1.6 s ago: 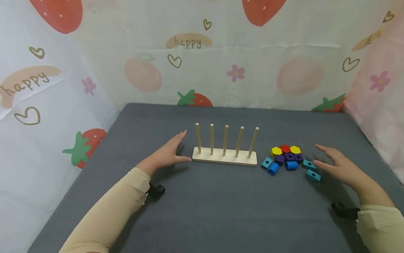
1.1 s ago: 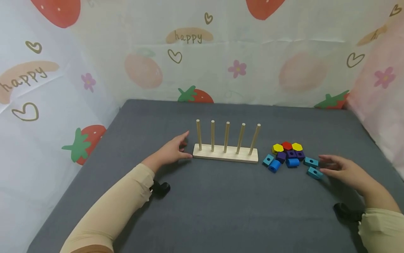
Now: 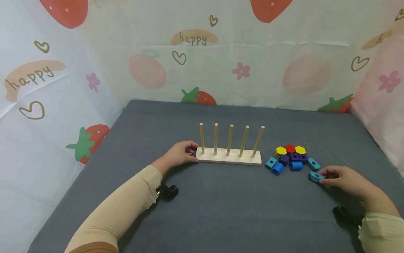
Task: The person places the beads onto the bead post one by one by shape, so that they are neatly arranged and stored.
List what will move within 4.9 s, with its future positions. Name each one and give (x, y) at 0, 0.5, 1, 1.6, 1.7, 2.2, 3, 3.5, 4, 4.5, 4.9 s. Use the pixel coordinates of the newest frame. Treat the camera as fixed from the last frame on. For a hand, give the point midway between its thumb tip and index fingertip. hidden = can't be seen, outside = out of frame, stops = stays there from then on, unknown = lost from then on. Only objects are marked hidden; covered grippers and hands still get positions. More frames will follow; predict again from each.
teal rectangular bead: (317, 177) (316, 163) (293, 125) (250, 115) (243, 114) (215, 116) (199, 122) (200, 123) (202, 130) (202, 141) (203, 147)
right hand: (305, 175) (305, 160) (283, 128) (244, 118) (238, 118) (212, 119) (199, 123) (199, 124) (203, 126) (202, 139) (202, 144)

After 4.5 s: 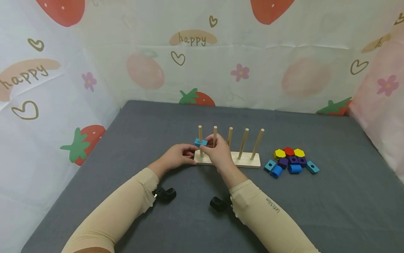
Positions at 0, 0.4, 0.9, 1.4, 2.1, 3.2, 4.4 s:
teal rectangular bead: (201, 143) (201, 149) (201, 152) stops
right hand: (201, 141) (200, 146) (202, 149) (202, 148) (202, 133) (242, 117) (261, 155)

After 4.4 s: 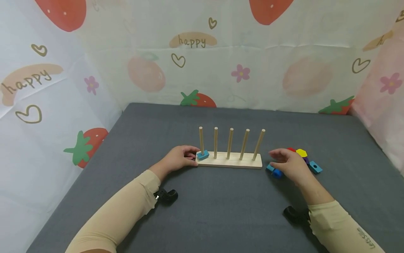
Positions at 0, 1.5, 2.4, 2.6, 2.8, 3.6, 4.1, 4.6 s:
teal rectangular bead: (270, 168) (265, 176) (261, 146) (254, 139) (237, 131) (201, 124) stops
blue cylindrical bead: (277, 173) (281, 184) stops
right hand: (262, 156) (259, 174) (254, 146) (248, 140) (233, 132) (201, 124) stops

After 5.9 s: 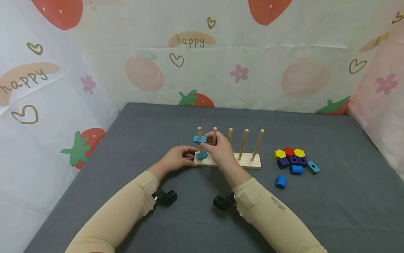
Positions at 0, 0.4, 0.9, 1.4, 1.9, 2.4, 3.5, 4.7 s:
teal rectangular bead: (200, 140) (201, 147) (201, 151) stops
right hand: (200, 139) (201, 146) (201, 147) (202, 146) (203, 135) (207, 118) (271, 125) (301, 156)

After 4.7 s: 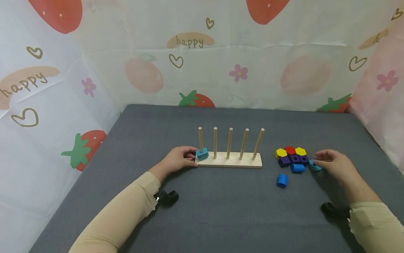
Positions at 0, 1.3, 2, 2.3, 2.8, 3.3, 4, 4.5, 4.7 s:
teal rectangular bead: (315, 166) (307, 143) (284, 126) (269, 121) (238, 121) (213, 122) (203, 126) (202, 125) (200, 129)
right hand: (302, 154) (293, 142) (272, 126) (259, 121) (231, 120) (208, 123) (199, 126) (199, 127) (198, 129)

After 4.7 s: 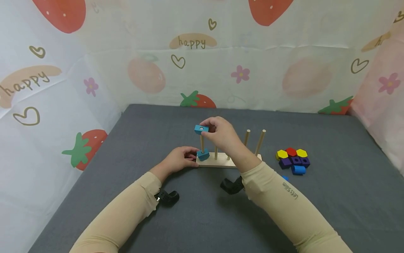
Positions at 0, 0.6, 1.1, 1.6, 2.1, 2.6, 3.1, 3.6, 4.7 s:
teal rectangular bead: (201, 130) (202, 135) (202, 140) (203, 146) (203, 149) stops
right hand: (199, 130) (202, 131) (202, 138) (202, 143) (203, 144) (203, 142) (203, 134) (205, 129) (252, 140)

